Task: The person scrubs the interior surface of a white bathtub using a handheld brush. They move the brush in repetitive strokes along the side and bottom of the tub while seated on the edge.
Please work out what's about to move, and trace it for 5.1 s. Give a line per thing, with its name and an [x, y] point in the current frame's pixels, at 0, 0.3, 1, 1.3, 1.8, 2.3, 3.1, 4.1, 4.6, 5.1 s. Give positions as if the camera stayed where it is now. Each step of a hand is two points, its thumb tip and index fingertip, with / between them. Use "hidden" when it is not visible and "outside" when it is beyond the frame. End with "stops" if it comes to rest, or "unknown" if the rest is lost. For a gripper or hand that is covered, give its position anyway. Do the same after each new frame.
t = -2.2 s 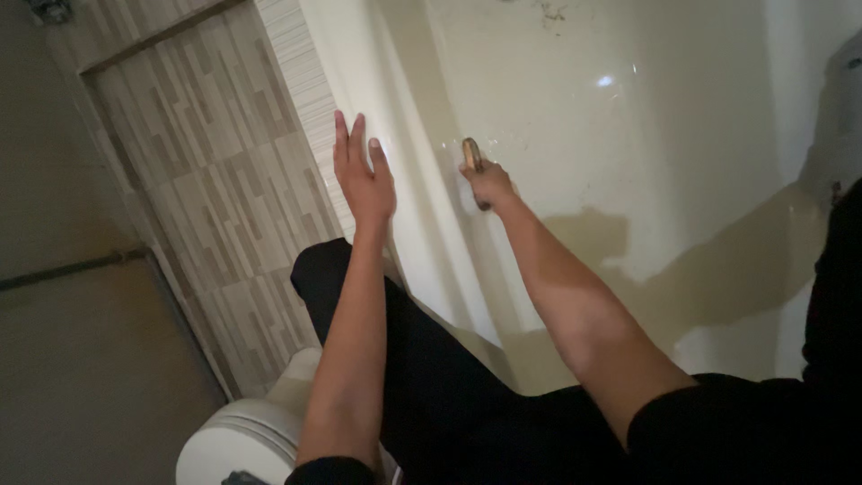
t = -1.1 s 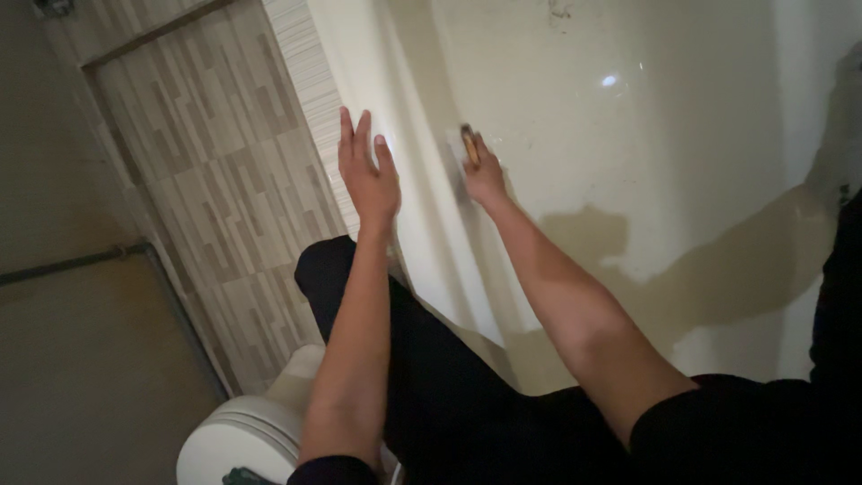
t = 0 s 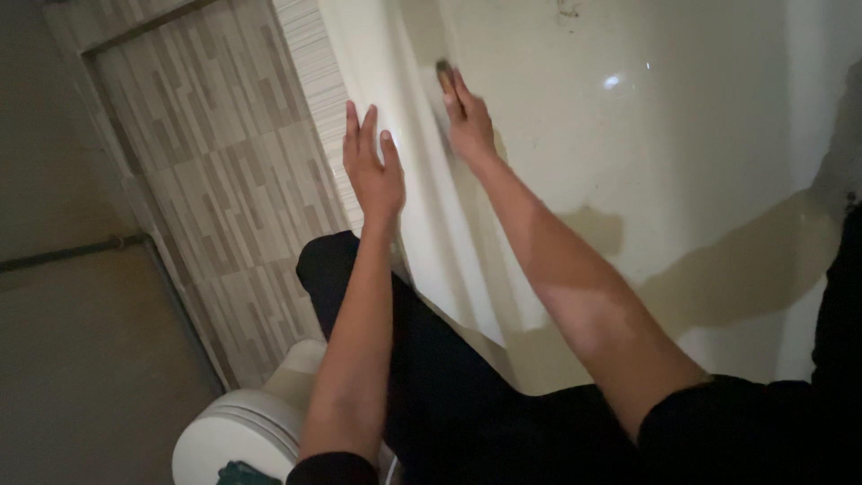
wooden scrub brush: [448, 94] [444, 98] [439, 121] [439, 118] [445, 144] [447, 163] [463, 119] [458, 118] [479, 142] [443, 107]
right hand: [448, 94]/[457, 70] [437, 115]/[444, 64] [432, 133]/[450, 119] [430, 123]/[443, 121] [434, 149]/[450, 145] [438, 170]/[452, 167] [449, 107]/[459, 122] [444, 115]/[459, 115] [464, 140]/[479, 143] [432, 106]/[448, 100]

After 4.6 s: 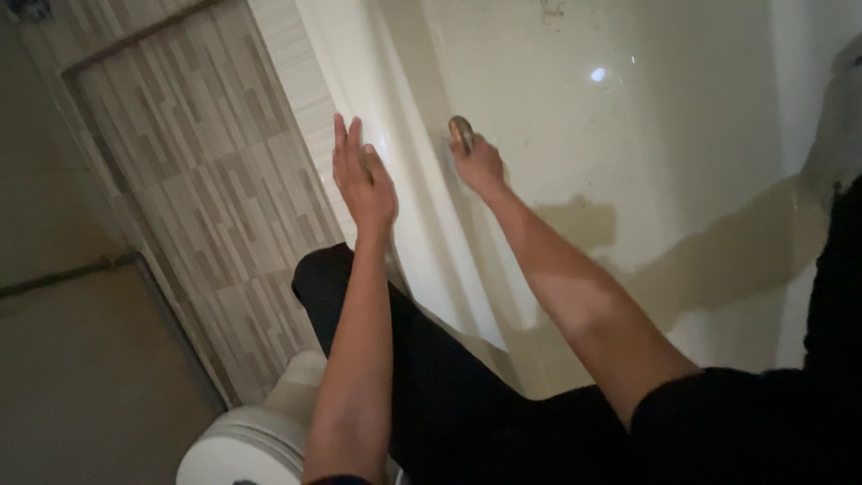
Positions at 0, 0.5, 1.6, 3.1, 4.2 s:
wooden scrub brush: [465, 143] [426, 111] [388, 97] [385, 89] [384, 53]
left hand: [366, 148]/[357, 120] [366, 150]/[357, 125] [370, 148]/[356, 124] [359, 149]/[344, 122] [368, 114]/[357, 115]
right hand: [449, 141]/[465, 143] [414, 112]/[430, 104] [386, 106]/[394, 73] [384, 108]/[386, 67] [375, 87]/[386, 35]

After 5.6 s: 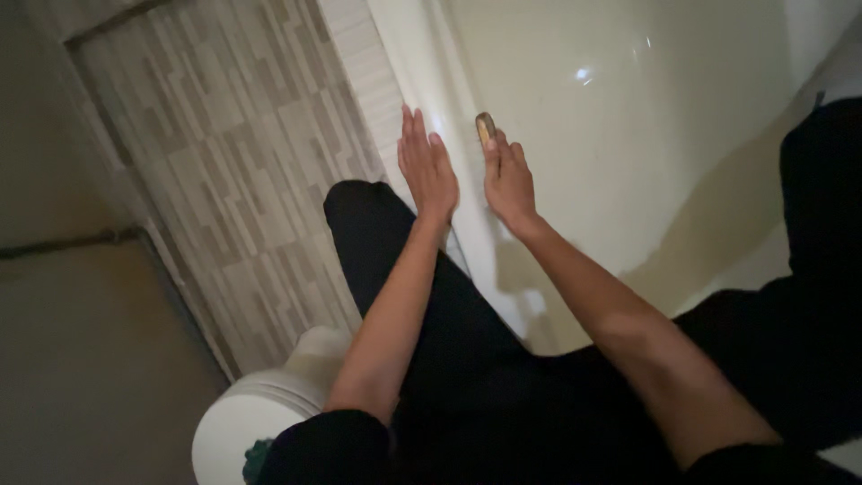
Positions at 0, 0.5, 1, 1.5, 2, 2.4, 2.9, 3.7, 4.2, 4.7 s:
wooden scrub brush: [489, 143] [470, 80] [477, 147] [490, 163] [488, 167] [480, 141] [479, 135] [469, 52] [479, 96] [437, 23]
left hand: [433, 136]/[416, 110] [447, 138]/[422, 110] [432, 143]/[422, 114] [430, 143]/[420, 117] [429, 142]/[419, 119] [431, 143]/[421, 119] [434, 143]/[422, 117] [421, 91]/[405, 101] [414, 90]/[410, 101] [404, 93]/[411, 101]
right hand: [491, 143]/[497, 129] [469, 74]/[476, 65] [471, 129]/[473, 143] [476, 166]/[497, 166] [476, 170]/[496, 166] [465, 136]/[484, 142] [464, 131]/[481, 135] [454, 33]/[472, 56] [467, 119]/[481, 89] [431, 43]/outside

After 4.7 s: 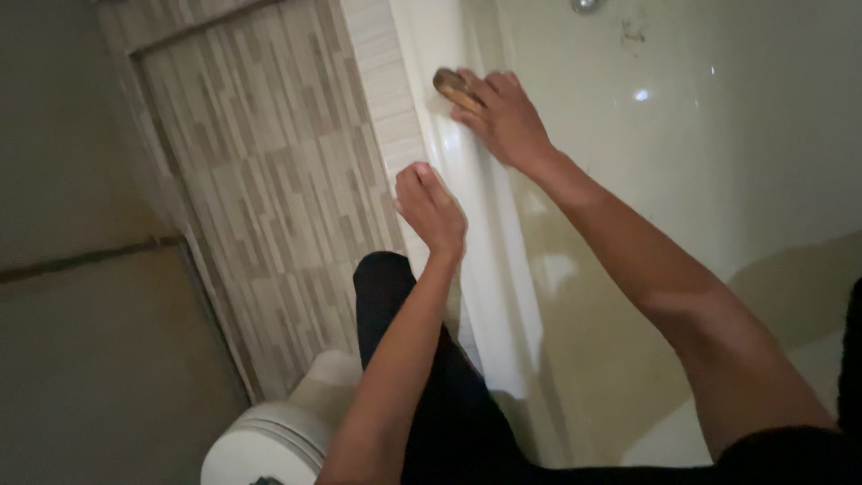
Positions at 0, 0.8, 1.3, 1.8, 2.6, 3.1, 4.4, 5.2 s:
wooden scrub brush: [462, 94] [492, 200] [477, 132] [465, 72] [463, 92] [477, 159] [493, 224] [488, 167]
left hand: [422, 167]/[430, 171] [422, 183]/[433, 163] [435, 159]/[416, 148] [435, 162]/[414, 151] [435, 167]/[416, 155] [433, 166]/[416, 153] [443, 164]/[417, 155] [452, 160]/[417, 150]
right hand: [455, 114]/[460, 68] [491, 224]/[489, 176] [470, 158]/[483, 106] [450, 97]/[470, 39] [444, 115]/[465, 63] [459, 178]/[492, 131] [475, 243]/[504, 199] [478, 186]/[508, 141]

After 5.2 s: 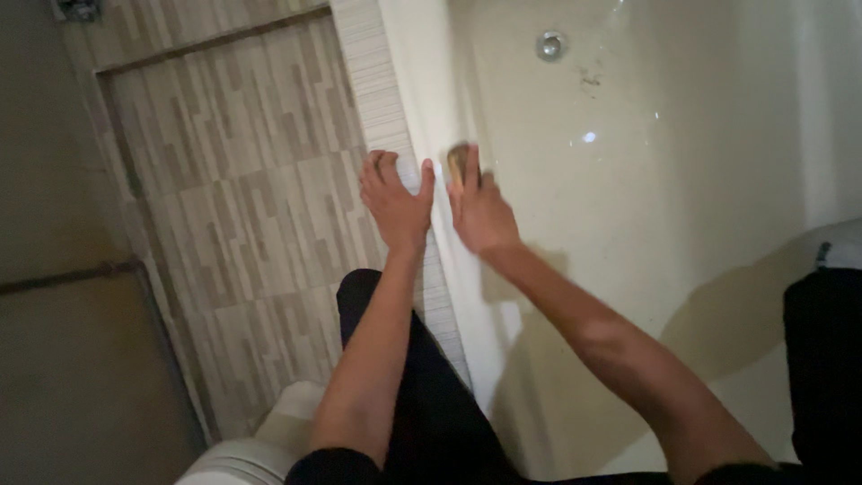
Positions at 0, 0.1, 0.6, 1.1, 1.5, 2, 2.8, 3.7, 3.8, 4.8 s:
wooden scrub brush: [462, 172] [468, 211] [473, 124] [504, 212] [479, 178] [476, 102] [450, 107] [479, 180] [481, 156] [481, 181]
right hand: [452, 190]/[480, 149] [455, 225]/[482, 183] [459, 137]/[491, 101] [488, 221]/[510, 185] [464, 188]/[496, 148] [464, 110]/[493, 72] [440, 125]/[466, 78] [462, 185]/[497, 155] [465, 161]/[502, 137] [473, 191]/[493, 153]

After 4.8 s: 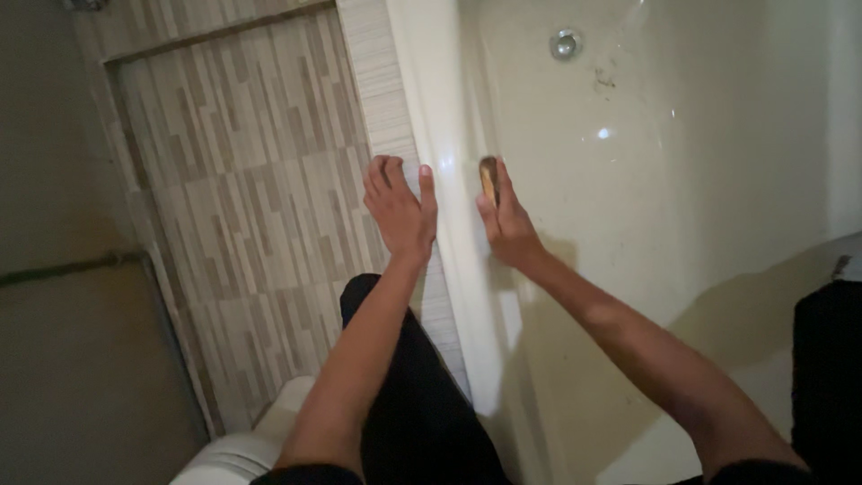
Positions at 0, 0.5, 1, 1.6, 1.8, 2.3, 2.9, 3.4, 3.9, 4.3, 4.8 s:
wooden scrub brush: [490, 189] [450, 69] [470, 240] [471, 118] [476, 115] [504, 209] [488, 95] [499, 237] [485, 79] [490, 185] [505, 229]
left hand: [425, 170]/[400, 162] [431, 173]/[402, 161] [433, 173]/[403, 163] [435, 174]/[399, 161] [439, 176]/[399, 161] [438, 178]/[399, 163] [437, 178]/[399, 163] [432, 182]/[395, 166] [444, 187]/[405, 170] [431, 177]/[392, 161] [473, 209]/[446, 159]
right hand: [483, 199]/[503, 160] [436, 85]/[470, 41] [457, 259]/[485, 215] [459, 130]/[490, 93] [463, 126]/[496, 92] [497, 215]/[519, 183] [476, 103]/[507, 68] [491, 248]/[516, 210] [479, 96]/[502, 61] [483, 201]/[508, 165] [500, 238]/[512, 207]

